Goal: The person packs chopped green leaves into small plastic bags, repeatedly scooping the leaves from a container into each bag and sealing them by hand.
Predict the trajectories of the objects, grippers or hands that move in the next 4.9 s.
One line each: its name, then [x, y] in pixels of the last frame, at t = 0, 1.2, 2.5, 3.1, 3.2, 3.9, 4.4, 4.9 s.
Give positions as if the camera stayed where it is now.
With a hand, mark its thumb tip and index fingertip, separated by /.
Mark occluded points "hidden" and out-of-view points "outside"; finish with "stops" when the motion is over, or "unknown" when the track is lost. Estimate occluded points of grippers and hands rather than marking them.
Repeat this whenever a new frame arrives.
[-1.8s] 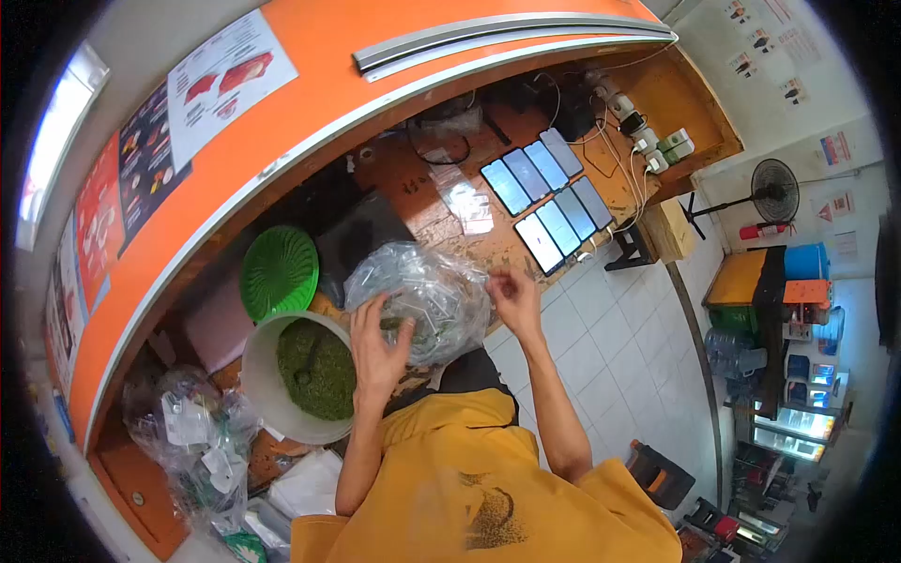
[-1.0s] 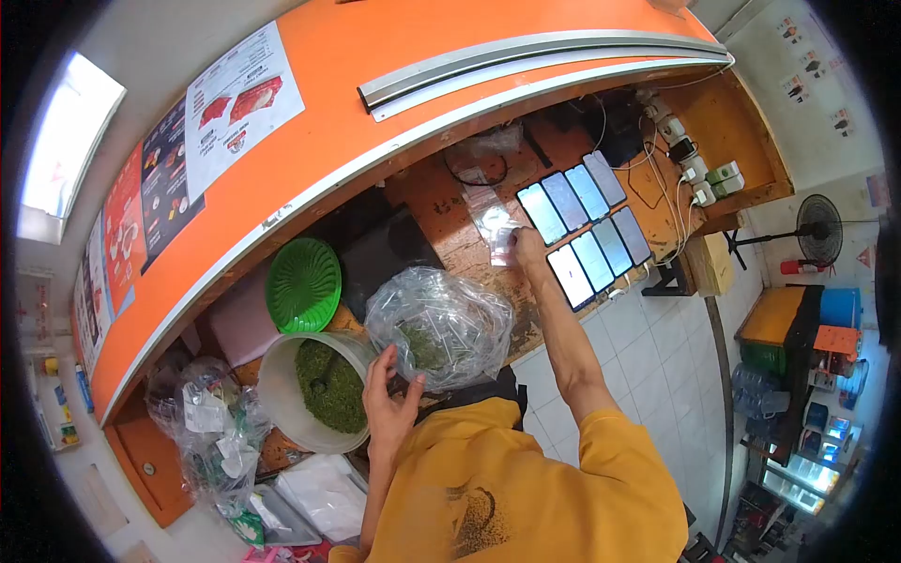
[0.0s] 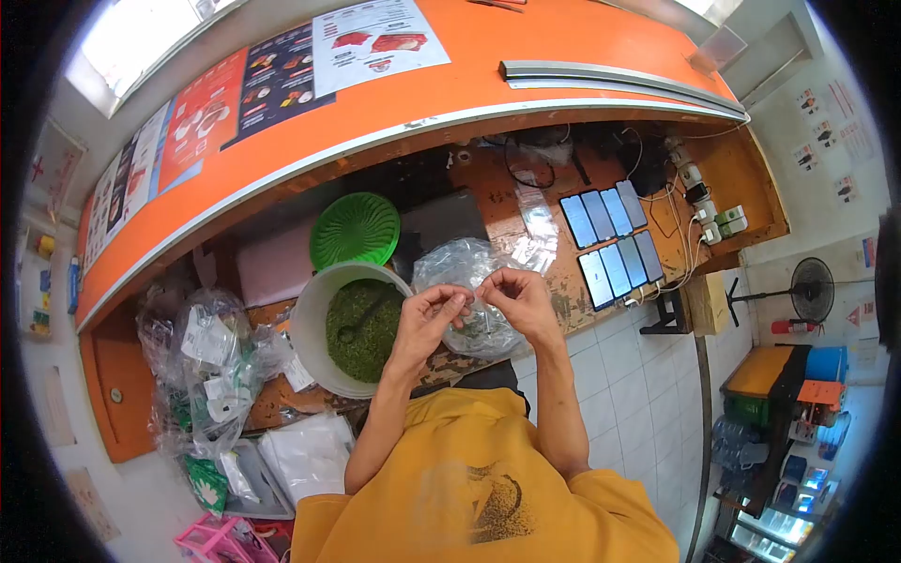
black measuring spoon: [360, 320] [360, 320] [360, 320] [360, 320] [357, 324] [369, 344] [387, 353] [379, 311]
small clear zip bag: [473, 298] [425, 322] [417, 333] [372, 389] [343, 410] [306, 420] [295, 392] [324, 339]
left hand: [463, 300]/[467, 294] [427, 316]/[425, 326] [395, 330]/[382, 304] [387, 403]/[361, 373] [368, 407]/[337, 380] [326, 425]/[287, 406] [317, 395]/[279, 371] [342, 342]/[311, 322]
right hand: [479, 287]/[479, 293] [440, 326]/[434, 305] [441, 343]/[436, 329] [382, 367]/[374, 358] [365, 324]/[364, 319] [380, 336]/[376, 335] [390, 348]/[383, 344] [387, 332]/[382, 320]

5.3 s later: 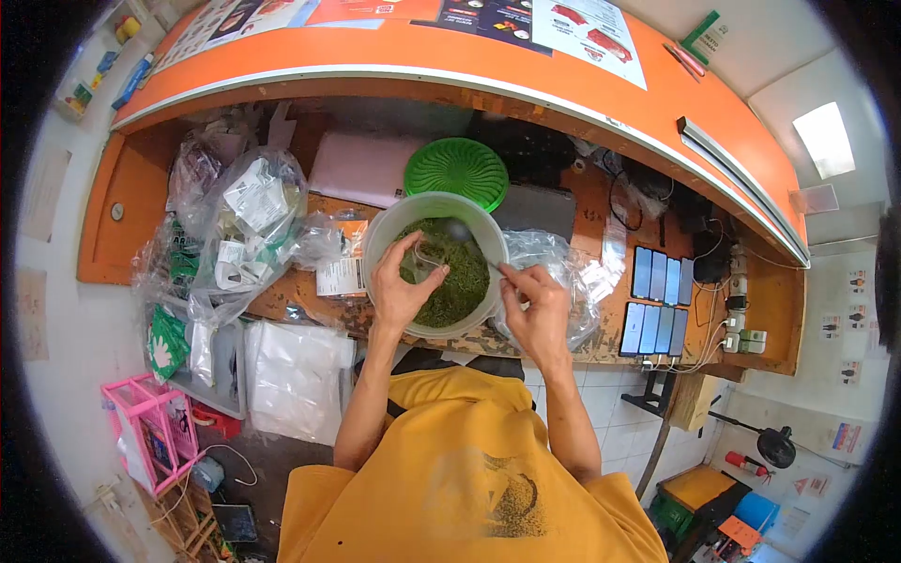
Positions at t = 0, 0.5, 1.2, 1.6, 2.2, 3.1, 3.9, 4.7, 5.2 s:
black measuring spoon: [476, 248] hidden hidden hidden [437, 275] stops
small clear zip bag: [424, 260] [427, 252] [440, 260] [451, 269] [538, 306] hidden hidden hidden hidden
small clear zip bag: hidden hidden hidden hidden hidden [610, 279] [566, 308] [540, 309] [533, 300]
left hand: [442, 269]/[418, 232] [444, 268]/[409, 221] [428, 245]/[431, 241] [445, 257]/[446, 257] [528, 286]/[526, 279] [521, 308]/[521, 281] [560, 297]/[554, 302] [542, 309]/[529, 313] [528, 300]/[516, 304]
right hand: [505, 287]/[500, 269] [446, 263]/[448, 251] [456, 254]/[459, 229] [459, 262]/[465, 233] [606, 331]/[616, 320] [624, 283]/[624, 286] [585, 311]/[603, 298] [551, 309]/[551, 290] [546, 294]/[551, 284]

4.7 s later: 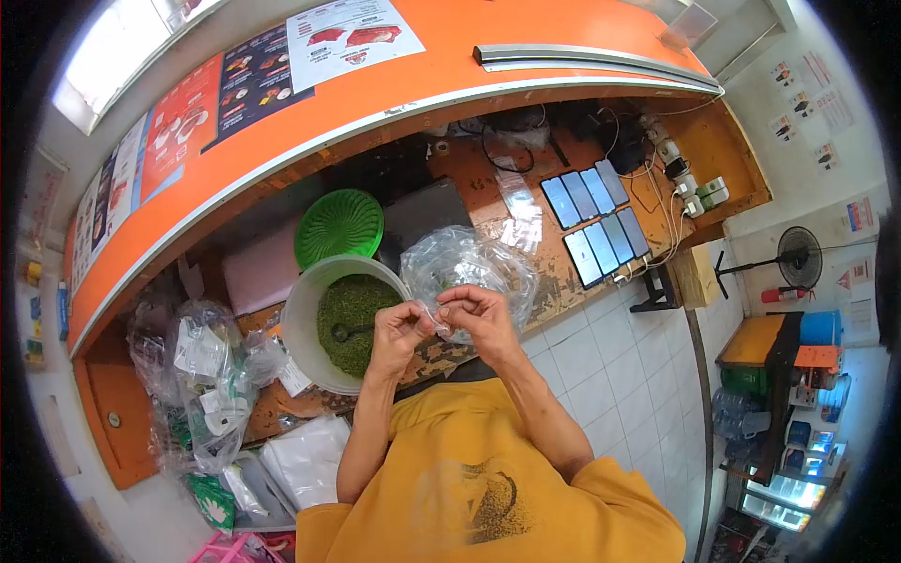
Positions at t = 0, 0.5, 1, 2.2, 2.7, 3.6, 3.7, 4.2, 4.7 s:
black measuring spoon: [358, 329] [358, 329] hidden [355, 330] [357, 318] [375, 351] [378, 344] [381, 360] [371, 308]
small clear zip bag: [435, 320] [421, 316] [411, 317] [348, 385] [303, 404] [288, 399] [285, 395] [279, 383] [306, 344]
left hand: [434, 319]/[428, 328] [417, 319]/[409, 329] [394, 316]/[377, 288] [366, 392]/[339, 368] [322, 407]/[284, 386] [307, 401]/[270, 383] [305, 396]/[267, 379] [300, 382]/[263, 365] [324, 345]/[292, 328]
right hand: [445, 313]/[437, 295] [432, 303]/[430, 292] [428, 309]/[422, 302] [372, 333]/[374, 326] [370, 321]/[367, 316] [384, 341]/[376, 343] [393, 332]/[381, 335] [379, 358]/[371, 354] [387, 322]/[376, 312]

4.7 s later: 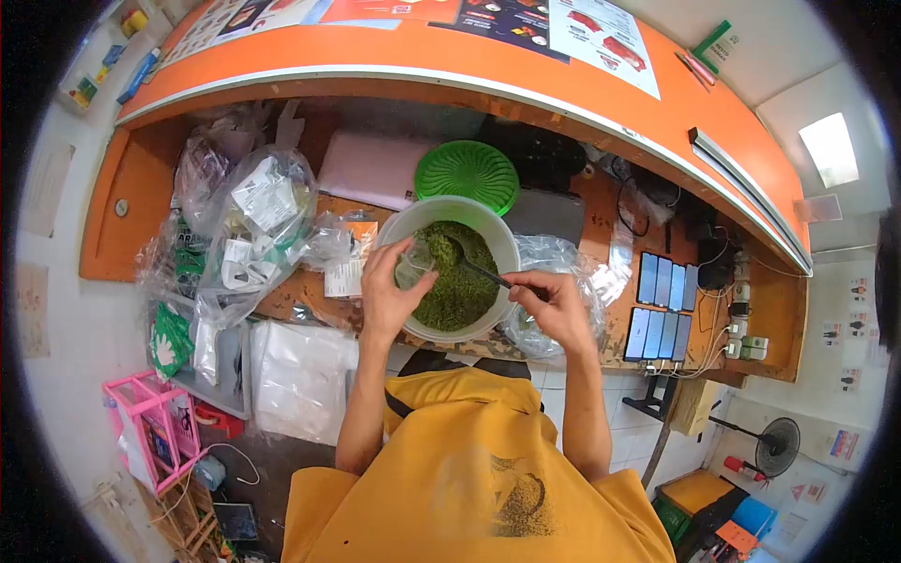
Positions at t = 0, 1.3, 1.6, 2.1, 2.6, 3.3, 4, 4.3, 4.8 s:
black measuring spoon: [476, 267] [463, 284] [463, 284] [463, 284] [463, 284] [463, 284] [463, 284] [463, 284] hidden
small clear zip bag: [412, 263] [467, 265] [489, 269] hidden hidden hidden hidden hidden hidden
small clear zip bag: hidden hidden hidden hidden [604, 280] [646, 292] [635, 297] [614, 294] [547, 278]
left hand: [429, 275]/[410, 240] [459, 255]/[460, 253] [483, 260]/[483, 257] [579, 301]/[575, 290] [572, 302]/[566, 280] [642, 293]/[637, 293] [626, 296]/[623, 297] [616, 293]/[611, 297] [543, 285]/[539, 263]
right hand: [514, 293]/[505, 277] [490, 270]/[493, 258] [500, 266]/[509, 250] [619, 319]/[626, 315] [619, 284]/[618, 284] [651, 299]/[652, 297] [650, 295]/[649, 284] [624, 295]/[621, 282] [555, 288]/[555, 286]

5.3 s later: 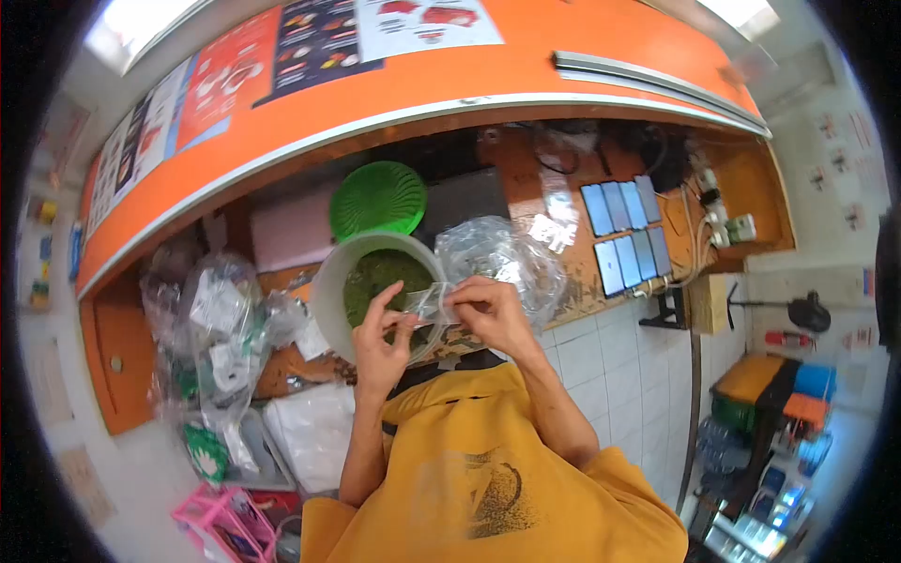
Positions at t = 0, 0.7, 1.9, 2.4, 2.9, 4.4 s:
black measuring spoon: hidden [387, 299] [403, 328] [387, 285] [388, 270] hidden
small clear zip bag: [428, 305] [370, 380] [325, 378] [350, 309] [345, 306] [446, 301]
left hand: [416, 323]/[397, 285] [391, 377]/[361, 353] [342, 378]/[305, 357] [367, 311]/[327, 289] [365, 306]/[323, 290] [433, 298]/[436, 296]
right hand: [454, 306]/[448, 302] [400, 315]/[404, 307] [402, 333]/[401, 331] [401, 307]/[393, 295] [399, 293]/[394, 278] [456, 303]/[458, 280]

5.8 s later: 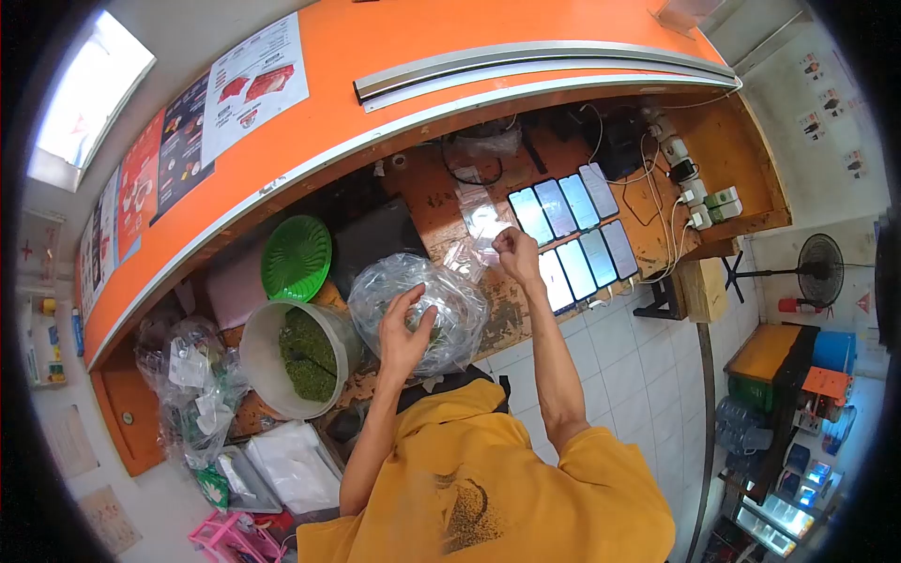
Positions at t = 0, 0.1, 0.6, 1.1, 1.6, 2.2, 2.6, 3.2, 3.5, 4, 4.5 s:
small clear zip bag: [480, 253] [472, 266] [422, 303] [358, 352] [333, 359] [332, 362] [313, 369] [298, 405] [309, 433] [273, 443] [266, 441]
left hand: [431, 311]/[421, 285] [433, 301]/[424, 279] [410, 328]/[414, 328] [353, 345]/[357, 345] [334, 351]/[338, 350] [330, 365]/[326, 373] [313, 375]/[300, 346] [305, 414]/[265, 373] [322, 439]/[301, 411] [287, 443]/[257, 429] [278, 441]/[253, 430]
right hand: [497, 243]/[499, 243] [486, 263]/[488, 263] [436, 297]/[441, 283] [360, 348]/[359, 336] [338, 361]/[330, 351] [348, 363]/[341, 344] [335, 368]/[329, 351] [327, 407]/[311, 386] [319, 428]/[314, 418] [313, 360]/[315, 354] [307, 362]/[309, 360]

